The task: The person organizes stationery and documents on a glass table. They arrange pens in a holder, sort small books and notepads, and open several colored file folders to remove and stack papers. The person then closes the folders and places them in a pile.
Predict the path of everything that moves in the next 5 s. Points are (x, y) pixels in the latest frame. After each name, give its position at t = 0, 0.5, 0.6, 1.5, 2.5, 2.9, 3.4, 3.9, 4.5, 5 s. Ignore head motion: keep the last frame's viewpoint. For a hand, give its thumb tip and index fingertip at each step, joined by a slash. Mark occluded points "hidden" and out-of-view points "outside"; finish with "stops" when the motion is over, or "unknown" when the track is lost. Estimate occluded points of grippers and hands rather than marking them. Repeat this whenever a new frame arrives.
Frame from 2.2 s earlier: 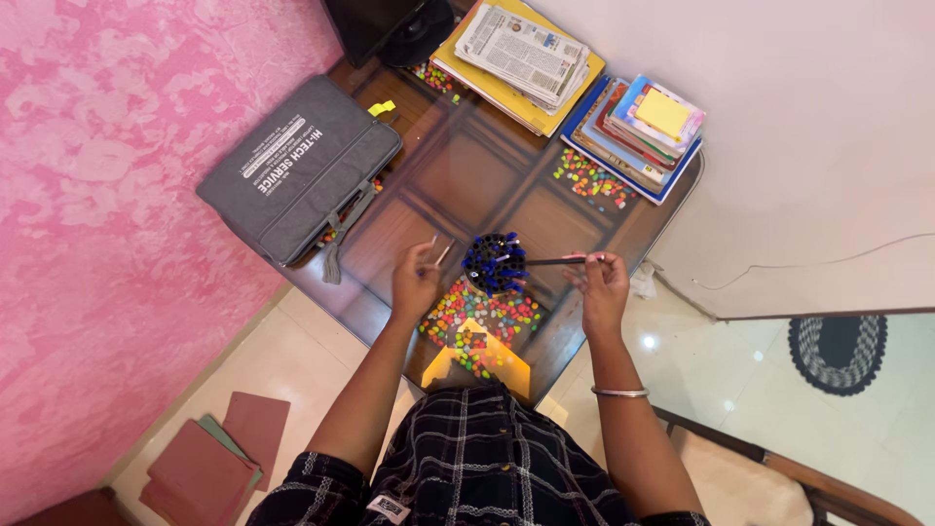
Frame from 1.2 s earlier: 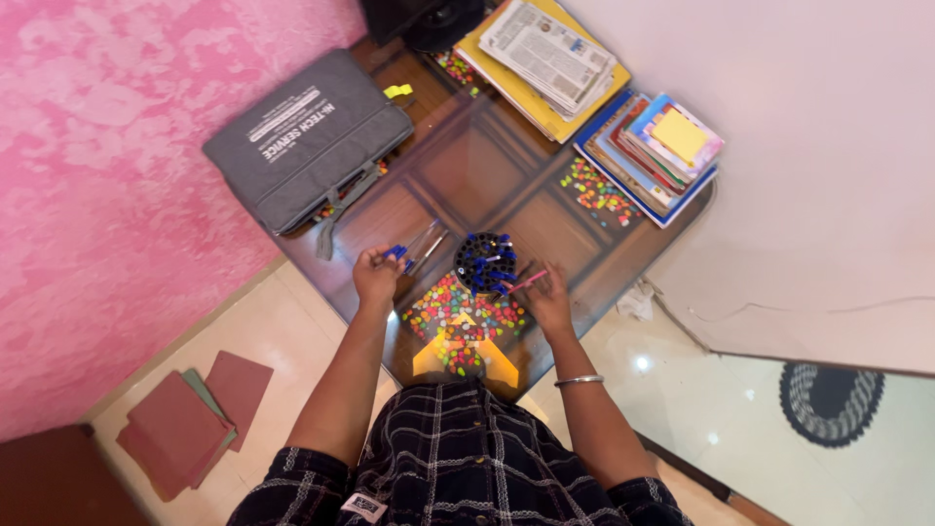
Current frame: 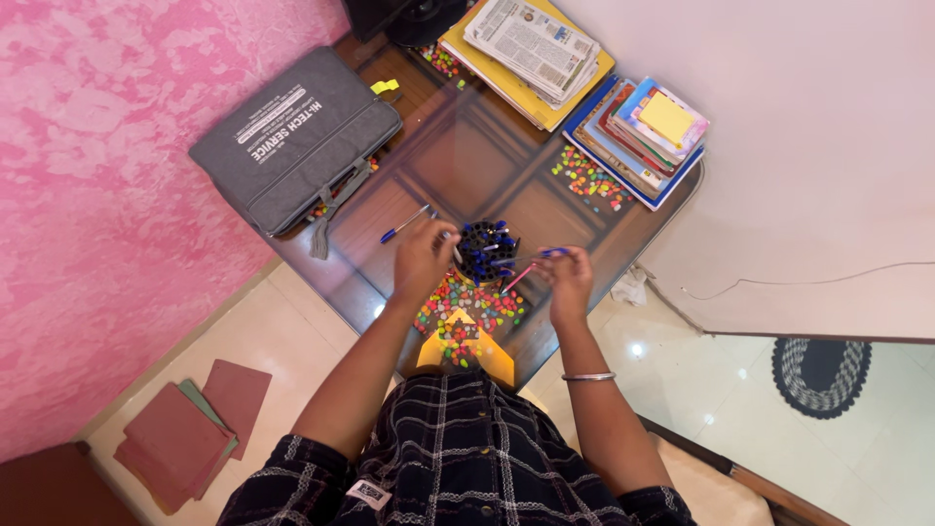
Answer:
white pen: (453, 248) (409, 240) (416, 236) hidden (409, 238) (409, 238) hidden hidden hidden hidden
ballpoint pen with blue cap: hidden hidden hidden hidden hidden hidden (521, 251) (541, 288) stops
left hand: (457, 236)/(450, 232) (403, 265)/(399, 254) (408, 268)/(405, 251) (456, 218)/(450, 212) (444, 253)/(449, 231) (471, 251)/(479, 242) (413, 214)/(409, 207) (416, 260)/(413, 251) (497, 253)/(506, 229) (467, 214)/(469, 204)
right hand: (556, 254)/(559, 251) (546, 286)/(547, 284) (537, 283)/(535, 276) (544, 255)/(547, 249) (549, 270)/(547, 270) (496, 276)/(500, 259) (530, 251)/(530, 248) (564, 244)/(562, 237) (554, 287)/(556, 275) (517, 263)/(521, 249)

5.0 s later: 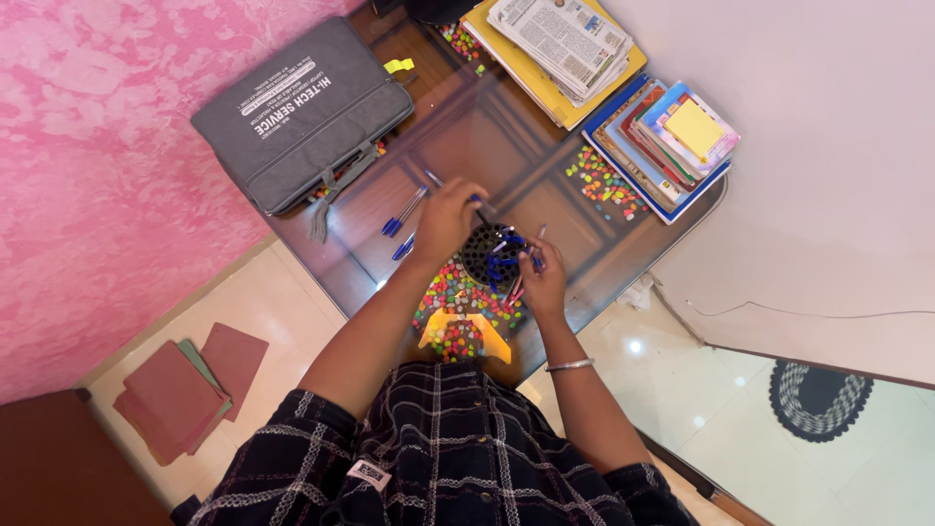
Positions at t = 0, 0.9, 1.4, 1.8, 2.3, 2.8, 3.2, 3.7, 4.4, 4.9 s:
black pencil: hidden hidden hidden hidden hidden hidden hidden hidden (564, 254) (539, 270)
left hand: (477, 203)/(480, 193) (475, 247)/(474, 219) (484, 241)/(488, 238) (449, 209)/(454, 203) (420, 252)/(426, 243) (497, 288)/(509, 256) (479, 252)/(483, 246) (456, 232)/(459, 220) (494, 255)/(490, 240) (459, 212)/(455, 204)
right hand: (523, 256)/(529, 242) (541, 222)/(547, 210) (588, 261)/(591, 262) (545, 286)/(547, 278) (514, 273)/(521, 254) (561, 230)/(563, 222) (570, 268)/(574, 266) (502, 263)/(516, 240) (587, 250)/(587, 254) (563, 274)/(576, 261)

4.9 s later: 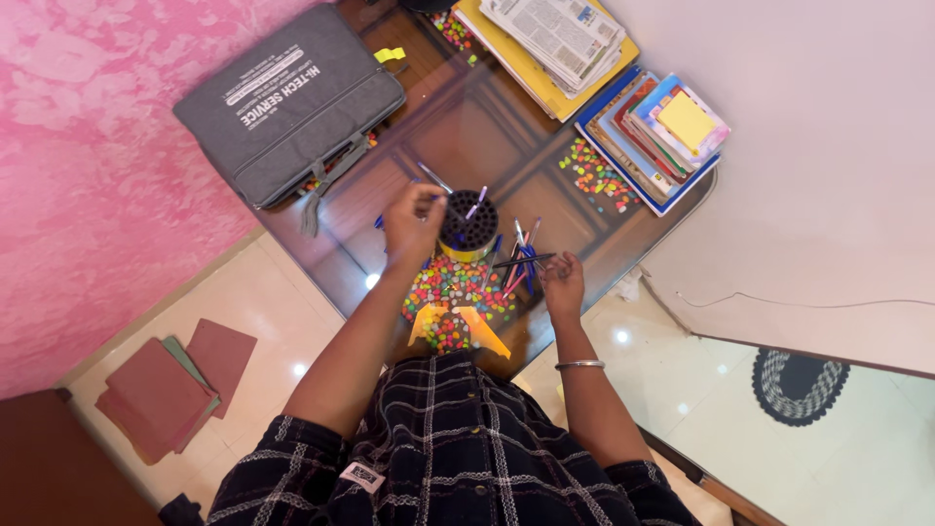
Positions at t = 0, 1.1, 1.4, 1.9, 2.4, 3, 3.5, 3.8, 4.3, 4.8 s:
round black perforated pen holder: (467, 224) (467, 224) (467, 224) (467, 224) (467, 224) (467, 224) (461, 209) (471, 209) (451, 241) (388, 313)
black pencil: (524, 260) (517, 309) (517, 309) (524, 323) (504, 291) (486, 293) (486, 293) (486, 293) (476, 299) (456, 294)
ballpoint pen with blue cap: (534, 270) (534, 270) (534, 270) (534, 270) (534, 270) (534, 270) (534, 270) (546, 252) hidden hidden
lavender pencil: hidden (511, 212) (534, 266) (483, 269) (483, 269) (483, 269) hidden hidden hidden hidden
left hand: (442, 201)/(439, 193) (469, 265)/(479, 258) (472, 251)/(475, 241) (442, 223)/(432, 216) (414, 254)/(408, 246) (436, 248)/(432, 236) (476, 260)/(454, 190) (481, 249)/(447, 186) (461, 257)/(394, 217) (419, 312)/(352, 300)
right hand: (549, 265)/(563, 251) (542, 212)/(541, 208) (558, 280)/(579, 276) (530, 316)/(568, 325) (526, 278)/(533, 273) (487, 214)/(485, 192) (549, 235)/(551, 221) (539, 273)/(553, 256) (484, 249)/(489, 230) (479, 304)/(475, 304)

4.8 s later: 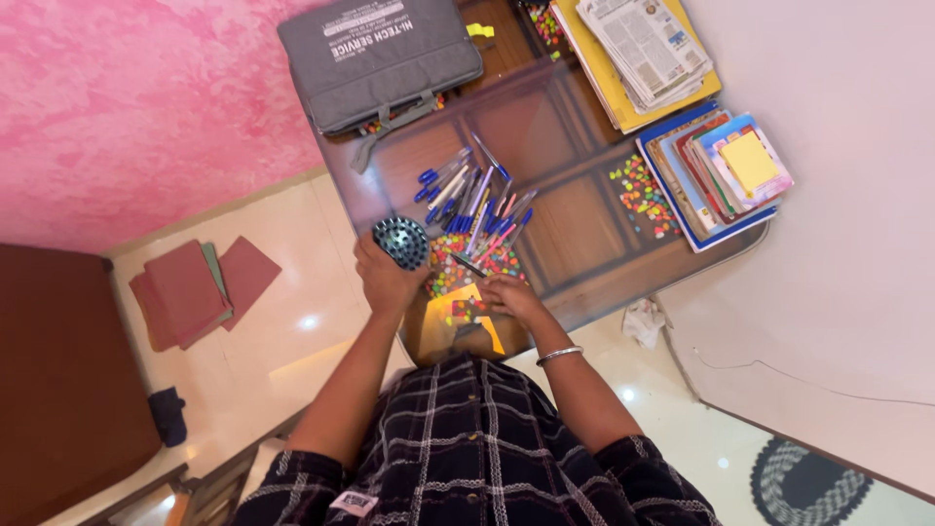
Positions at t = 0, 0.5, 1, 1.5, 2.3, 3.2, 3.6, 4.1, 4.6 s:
round black perforated pen holder: (400, 244) (427, 245) (455, 243) stops
yellow sticky note pad: (748, 161) (748, 161) (748, 161) (748, 161) (733, 196) (622, 199) (684, 169) stops
pastel multicolored notepad: (747, 164) (747, 164) (747, 164) (764, 174) (752, 192) (666, 233) (662, 244) (709, 158) (711, 179)
black pencil: (469, 264) (491, 258) stops
left hand: (430, 264)/(372, 231) (444, 255)/(409, 221) (579, 257)/(576, 233) (727, 227)/(718, 209) (709, 208)/(685, 207) (606, 212)/(592, 230) (616, 245)/(610, 244) (619, 234)/(616, 205) (614, 253)/(609, 244)
right hand: (488, 284)/(484, 284) (545, 278)/(538, 270) (668, 275)/(666, 267) (783, 202)/(820, 177) (767, 225)/(772, 211) (657, 252)/(644, 263) (646, 268)/(642, 271) (724, 217)/(746, 202) (710, 209)/(753, 180)

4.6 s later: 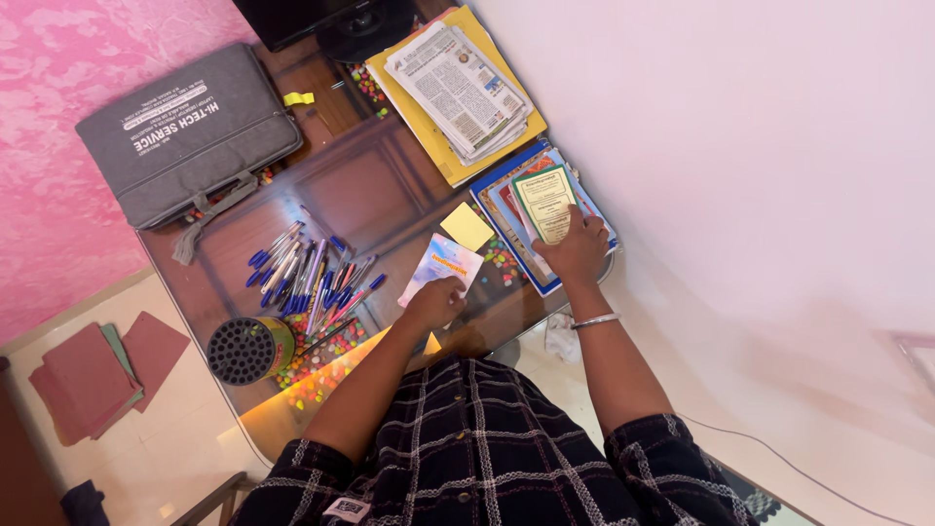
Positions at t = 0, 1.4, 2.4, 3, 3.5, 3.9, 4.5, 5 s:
pastel multicolored notepad: (441, 273) (468, 313) (468, 313) (468, 313) (468, 313) (468, 313) (425, 327) (351, 199)
green booklet with flowers: (549, 205) (488, 270) (496, 262) (496, 262) (496, 262) (496, 262) (471, 273) (302, 138)
orange booklet with portrait: hidden (578, 215) (486, 262) (456, 265) (474, 259) (474, 259) (462, 279) (329, 164)
light blue booklet with red ornaments: hidden hidden (568, 219) (535, 218) (459, 267) (455, 270) (442, 273) (305, 183)
maroon and orange patterned book: hidden hidden hidden hidden (542, 222) (542, 243) (520, 245) (515, 246)
left hand: (463, 302)/(461, 291) (467, 286)/(458, 271) (474, 273)/(463, 257) (457, 290)/(437, 260) (451, 267)/(449, 266) (469, 297)/(425, 275) (454, 290)/(448, 276) (339, 198)/(324, 193)
right hand: (538, 245)/(572, 209) (562, 269)/(584, 247) (502, 285)/(516, 274) (527, 269)/(567, 229) (495, 263)/(499, 250) (545, 266)/(580, 242) (527, 270)/(554, 245) (536, 259)/(552, 245)

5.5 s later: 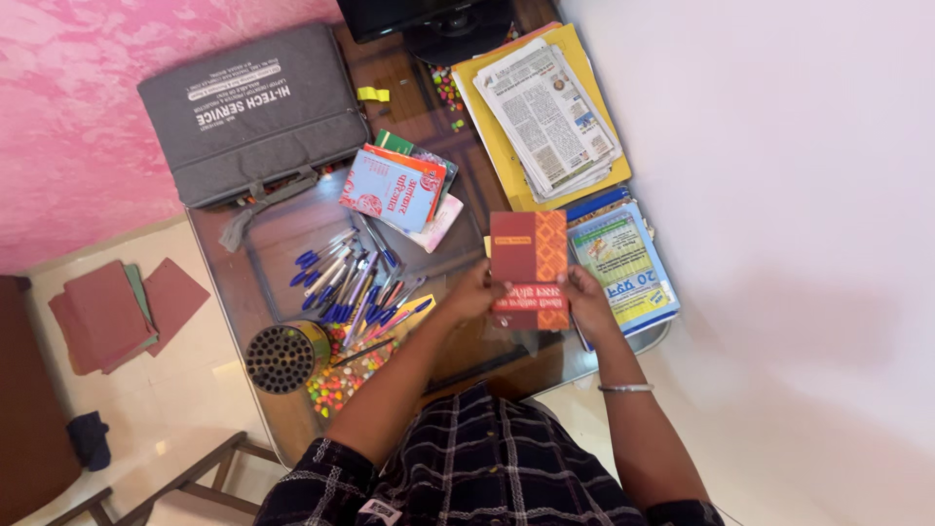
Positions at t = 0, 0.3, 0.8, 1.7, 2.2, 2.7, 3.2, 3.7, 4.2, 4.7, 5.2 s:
maroon and orange patterned book: (529, 270) (414, 196) (383, 177) stops
yellow-green booklet marked 20: (619, 267) (601, 267) (543, 302) (380, 250) (344, 281) stops
yellow-green booklet marked 20: hidden hidden hidden (527, 312) (491, 302) (373, 235) (371, 255) stops
light blue notebook with colorful picture: hidden hidden (597, 284) (597, 284) (597, 284) (589, 282) (545, 278) (386, 215) (391, 199) stops
tan notebook with orange-striped edge: hidden hidden (642, 297) (642, 297) (642, 297) (642, 297) (642, 297) (588, 276) (592, 282) (581, 299) (572, 306)
large blue notebook stack: (609, 267) (609, 267) (609, 267) (609, 267) (609, 267) (609, 267) (609, 267) (609, 267) (591, 273) (574, 284) (573, 289)
left hand: (509, 286)/(507, 269) (414, 226)/(402, 213) (510, 311)/(498, 302) (388, 270)/(381, 259) (475, 296)/(481, 291) (390, 268)/(372, 247) (485, 311)/(478, 296) (397, 273)/(391, 259) (465, 320)/(464, 311) (531, 317)/(506, 293) (499, 303)/(491, 280)
right hand: (558, 277)/(556, 276) (610, 283)/(641, 260) (544, 318)/(568, 304) (555, 306)/(545, 305) (522, 304)/(515, 296) (588, 314)/(642, 301) (571, 299)/(569, 283) (599, 311)/(642, 283) (598, 327)/(653, 302) (574, 358)/(593, 344) (580, 356)/(588, 344)

